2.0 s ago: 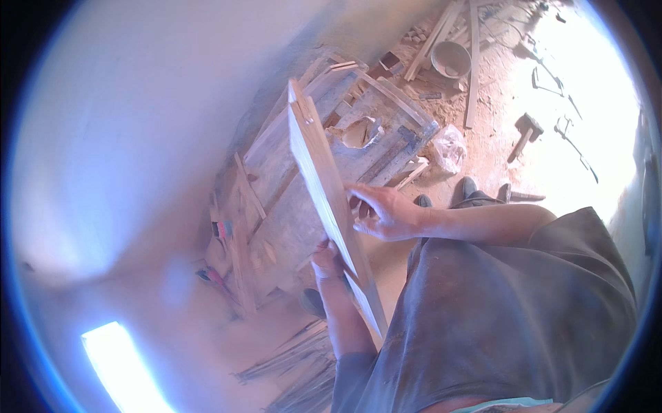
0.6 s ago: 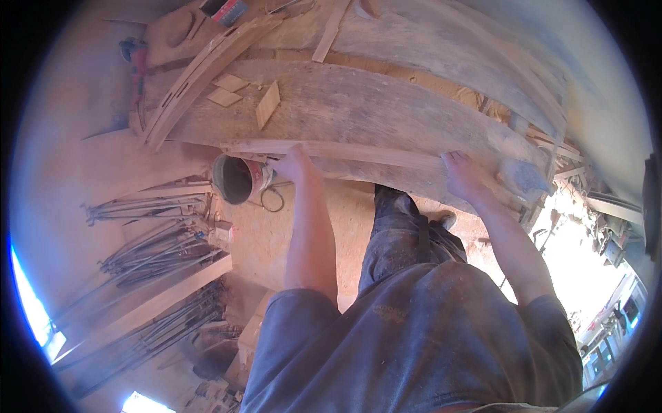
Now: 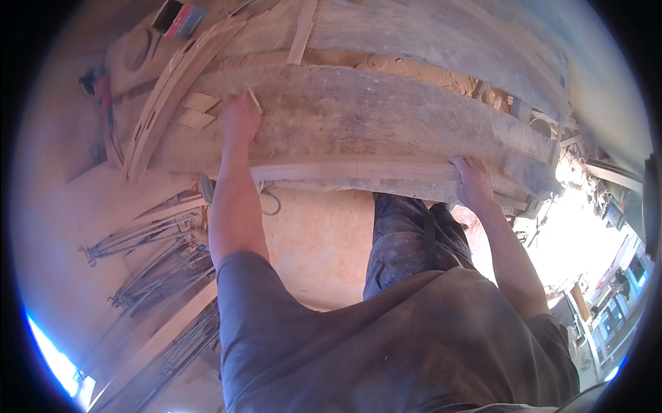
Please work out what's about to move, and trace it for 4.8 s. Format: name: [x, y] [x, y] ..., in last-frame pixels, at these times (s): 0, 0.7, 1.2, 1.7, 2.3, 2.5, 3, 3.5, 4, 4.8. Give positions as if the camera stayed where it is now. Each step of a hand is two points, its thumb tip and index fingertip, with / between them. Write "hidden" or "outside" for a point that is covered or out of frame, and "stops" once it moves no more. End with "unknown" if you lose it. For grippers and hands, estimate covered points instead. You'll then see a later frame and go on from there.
long wooden rail with slotted end: [357, 168] [434, 181] [434, 181] [434, 181] [434, 181] [434, 181] [404, 170] [424, 180] [418, 178] [433, 189]
small parallelogram wood piece: [251, 101] [403, 183] [418, 167] [452, 156] [422, 130] [446, 151] stops
thin wooden glue stick: hidden hidden hidden hidden [521, 178] [529, 185] [533, 206] [528, 204] [503, 208] [500, 191]
left hand: [260, 113]/[245, 87] [385, 171]/[385, 143] [416, 175]/[406, 151] [433, 160]/[444, 135] [399, 130]/[400, 114] [426, 155]/[427, 132] [408, 160]/[410, 142] [427, 166]/[430, 157] [426, 167]/[431, 153] [431, 180]/[440, 159]
right hand: [465, 176]/[454, 162] [510, 210]/[513, 197] [537, 181]/[538, 168] [525, 164]/[525, 161] [529, 181]/[526, 175] [535, 191]/[532, 190] [538, 217]/[535, 215] [533, 220]/[530, 216] [514, 220]/[511, 219] [509, 194]/[509, 200]

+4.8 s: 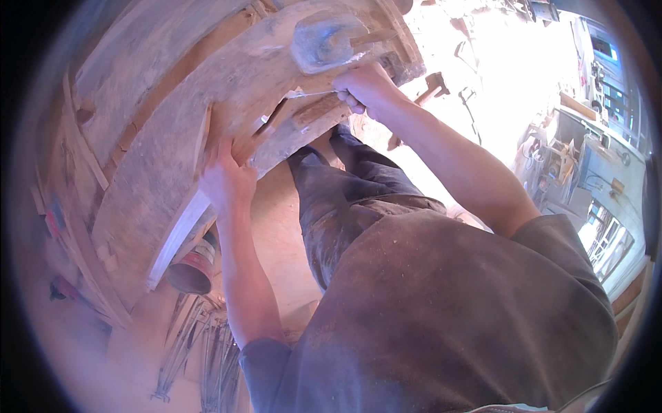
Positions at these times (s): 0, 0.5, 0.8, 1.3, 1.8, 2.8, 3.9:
long wooden rail with slotted end: [205, 191] [208, 205] [203, 206] [196, 211] [189, 217] [208, 226] [213, 211]
thin wooden glue stick: [319, 93] [297, 118] [311, 106] [313, 115] [305, 109] [306, 168] [366, 44]
left hand: [243, 160]/[229, 137] [242, 168]/[235, 149] [248, 173]/[236, 150] [243, 175]/[229, 150] [238, 184]/[225, 158] [236, 187]/[229, 163] [240, 182]/[232, 157]
right hand: [336, 84]/[340, 89] [312, 106]/[322, 108] [324, 89]/[331, 91] [331, 104]/[328, 109] [332, 98]/[322, 94] [332, 146]/[325, 155] [381, 42]/[377, 44]

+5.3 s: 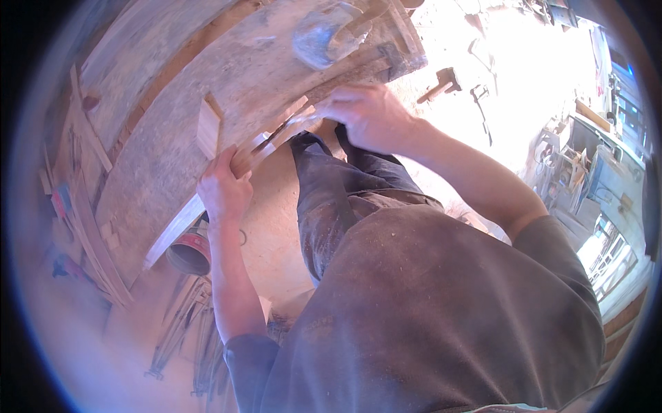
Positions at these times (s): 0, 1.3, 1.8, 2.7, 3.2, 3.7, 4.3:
long wooden rail with slotted end: [203, 199] [186, 197] [188, 193] [191, 197] [185, 215] [195, 217] [191, 202]
small parallelogram wood piece: [210, 127] [210, 127] [210, 127] [210, 127] [210, 127] [212, 135] [247, 147]
left hand: [244, 172]/[234, 148] [220, 172]/[208, 153] [217, 172]/[209, 152] [219, 174]/[212, 156] [213, 199]/[208, 185] [219, 199]/[217, 183] [217, 179]/[214, 165]
right hand: [346, 116]/[320, 112] [365, 77]/[364, 53] [264, 163]/[241, 121] [275, 180]/[264, 134] [281, 158]/[268, 147] [230, 116]/[218, 113] [272, 130]/[263, 126]

